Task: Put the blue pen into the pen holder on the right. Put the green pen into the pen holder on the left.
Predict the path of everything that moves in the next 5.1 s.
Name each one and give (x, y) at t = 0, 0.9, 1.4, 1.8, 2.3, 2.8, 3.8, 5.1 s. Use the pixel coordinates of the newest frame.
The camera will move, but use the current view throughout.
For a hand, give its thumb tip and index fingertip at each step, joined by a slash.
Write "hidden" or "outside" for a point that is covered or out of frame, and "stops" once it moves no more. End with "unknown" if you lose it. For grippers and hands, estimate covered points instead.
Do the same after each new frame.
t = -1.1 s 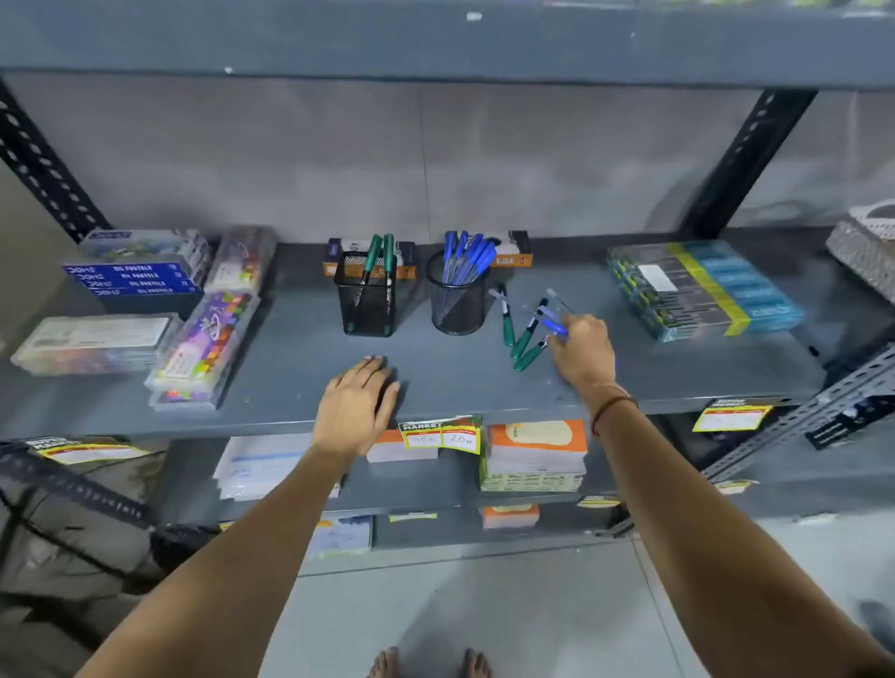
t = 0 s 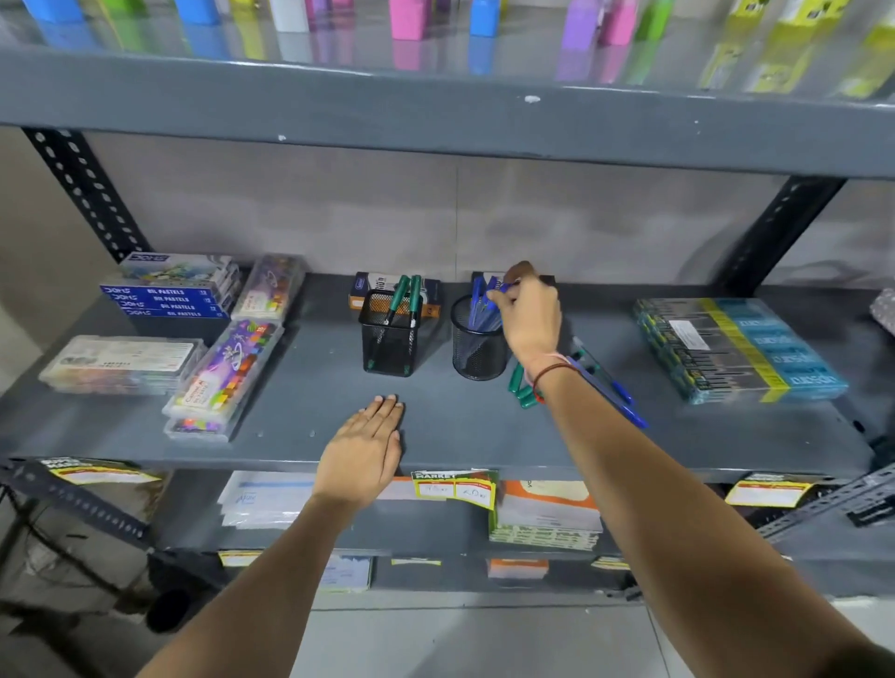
blue pen: (610, 397) (591, 388) (507, 288) hidden hidden hidden hidden hidden
blue pen: (601, 370) (601, 370) (601, 370) (601, 370) (609, 366) (504, 289) hidden hidden
green pen: (529, 387) (529, 387) (529, 387) (529, 387) (529, 387) (529, 387) (552, 375) hidden
left hand: (393, 432)/(393, 415) (394, 434)/(391, 418) (394, 434)/(393, 418) (391, 435)/(392, 418) (394, 437)/(393, 419) (393, 437)/(395, 419) (397, 433)/(394, 417) (368, 430)/(368, 414)
right hand: (493, 289)/(507, 285) (615, 404)/(627, 407) (528, 253)/(534, 252) (528, 290)/(535, 293) (627, 385)/(640, 386) (520, 254)/(535, 255) (537, 402)/(520, 391) (469, 349)/(460, 355)

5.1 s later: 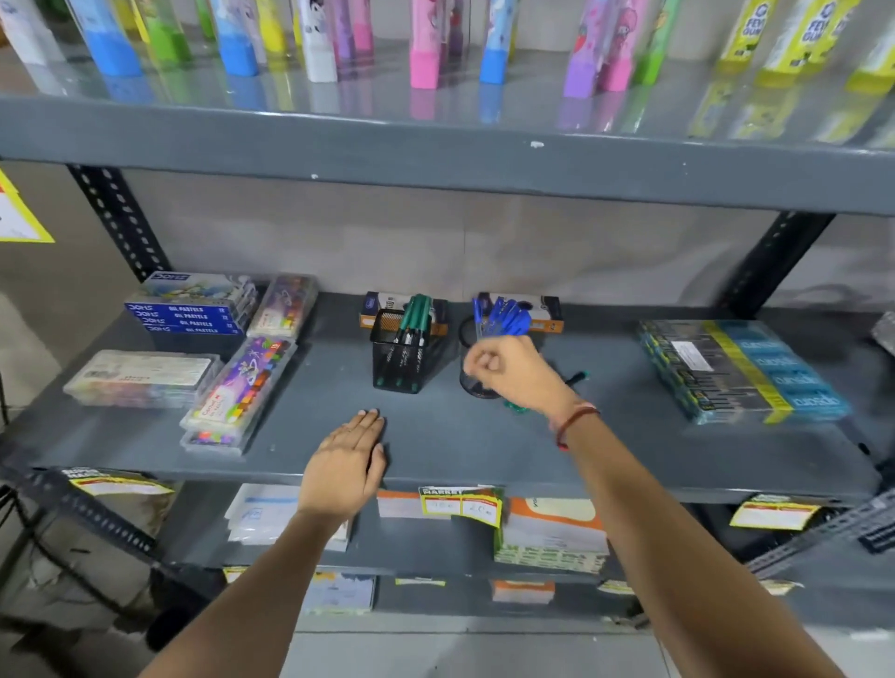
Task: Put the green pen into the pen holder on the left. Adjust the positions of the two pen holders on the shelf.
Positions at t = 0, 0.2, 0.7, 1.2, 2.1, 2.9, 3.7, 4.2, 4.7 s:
green pen: (557, 389) (557, 389) (481, 389) (408, 308) hidden hidden hidden hidden hidden
green pen: (527, 378) (527, 378) (527, 378) (527, 378) (525, 391) (418, 304) hidden hidden hidden
square black mesh pen holder: (400, 354) (400, 354) (400, 354) (400, 354) (400, 354) (400, 354) (396, 348) (396, 356) (390, 405)
round black mesh pen holder: (485, 355) (485, 355) (485, 355) (485, 355) (485, 355) (485, 355) (484, 354) (487, 357) (499, 412)
left hand: (378, 445)/(377, 430) (379, 446)/(376, 431) (379, 447)/(375, 432) (380, 445)/(377, 429) (381, 445)/(377, 428) (377, 444)/(379, 428) (423, 353)/(346, 323) (427, 363)/(383, 352) (427, 416)/(373, 410)
right hand: (477, 368)/(468, 373) (537, 395)/(521, 382) (474, 385)/(463, 363) (429, 290)/(432, 286) (530, 406)/(503, 395) (427, 291)/(436, 279) (478, 341)/(544, 321) (463, 357)/(504, 346) (470, 415)/(517, 397)

